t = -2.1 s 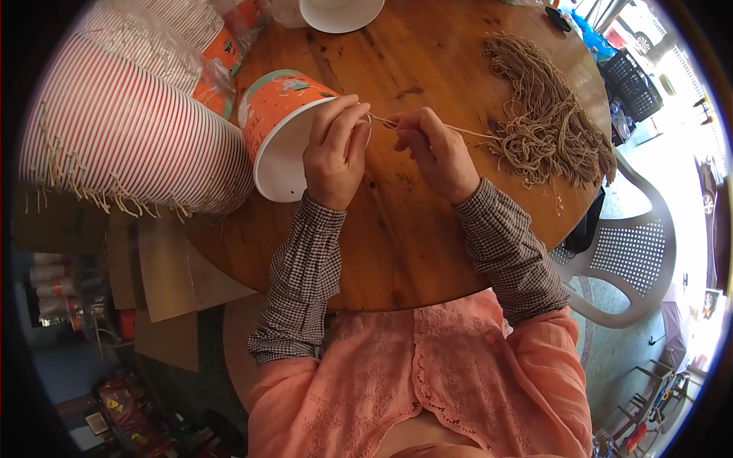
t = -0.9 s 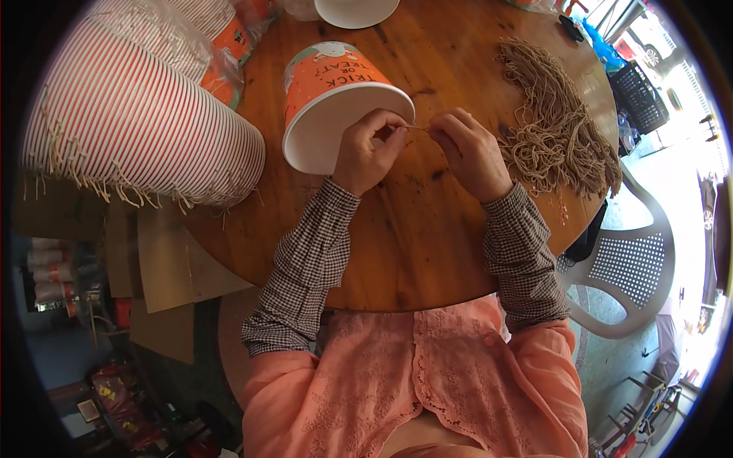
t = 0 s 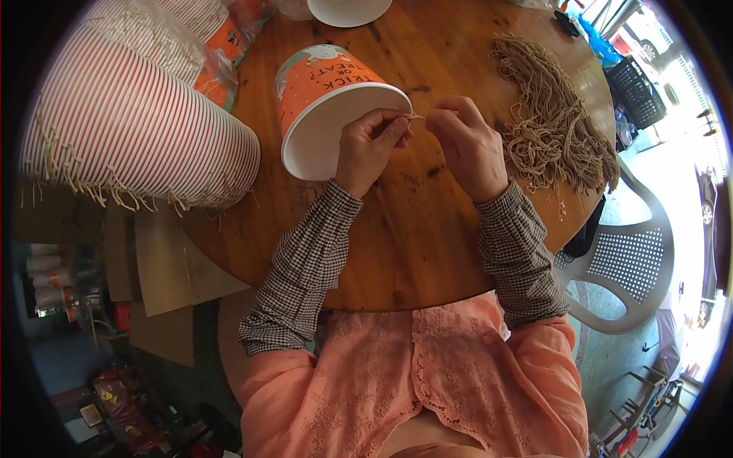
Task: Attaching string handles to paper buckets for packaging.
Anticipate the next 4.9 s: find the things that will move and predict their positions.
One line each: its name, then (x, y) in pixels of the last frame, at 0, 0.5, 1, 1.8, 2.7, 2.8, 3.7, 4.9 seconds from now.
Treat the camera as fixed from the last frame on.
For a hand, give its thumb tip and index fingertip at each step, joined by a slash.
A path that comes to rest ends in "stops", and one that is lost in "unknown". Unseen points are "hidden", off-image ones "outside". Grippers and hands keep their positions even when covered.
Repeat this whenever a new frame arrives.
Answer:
orange Trick or Treat paper bucket: (336, 110) (335, 112) (332, 112) (320, 116) (335, 109) (336, 109) (327, 114) (325, 117)
piece of tan twine: (417, 117) (414, 130) (413, 126) (411, 130) (407, 131) (407, 132) (410, 128) (402, 142)
left hand: (408, 121)/(413, 117) (410, 127)/(420, 132) (409, 127)/(416, 128) (406, 130)/(402, 124) (396, 131)/(407, 129) (396, 130)/(407, 129) (395, 131)/(400, 128) (385, 138)/(402, 143)
right hand: (440, 126)/(435, 119) (423, 135)/(420, 125) (421, 129)/(419, 124) (422, 137)/(425, 132) (418, 137)/(416, 130) (418, 137)/(416, 129) (426, 128)/(431, 122) (413, 147)/(418, 143)

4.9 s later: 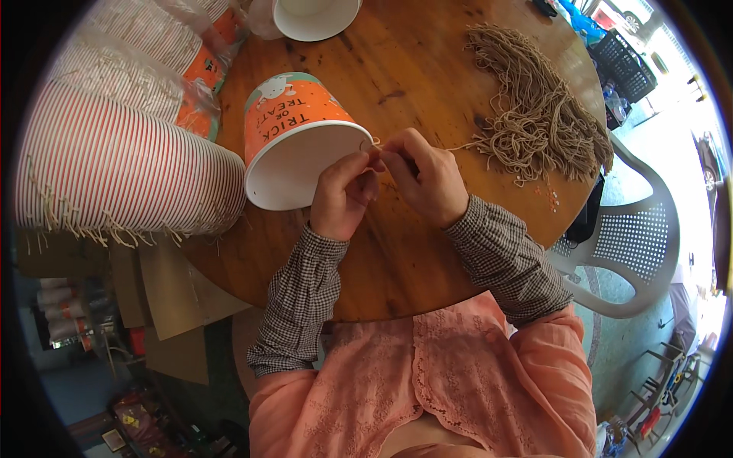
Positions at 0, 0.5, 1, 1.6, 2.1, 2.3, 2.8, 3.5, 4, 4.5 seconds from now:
orange Trick or Treat paper bucket: (300, 137) (310, 134) (308, 107) (352, 81) (325, 95) (324, 92) (302, 96) (270, 91) (253, 90) (235, 88)
piece of tan twine: (378, 153) (392, 171) (362, 205) (342, 185) (384, 104) (372, 126) (371, 141) (324, 152) (317, 153) (310, 155)
left hand: (361, 150)/(379, 153) (372, 152)/(384, 160) (363, 149)/(371, 152) (303, 120)/(299, 114) (268, 120)/(260, 110) (263, 119)/(253, 110) (365, 142)/(390, 157) (369, 149)/(366, 157) (369, 149)/(365, 155) (371, 151)/(368, 149)
right hand: (388, 157)/(393, 152) (375, 199)/(363, 184) (363, 274)/(343, 267) (381, 219)/(366, 219) (491, 96)/(482, 80) (467, 104)/(458, 90) (430, 124)/(421, 112) (410, 126)/(404, 121) (382, 157)/(386, 154) (386, 156)/(393, 150)

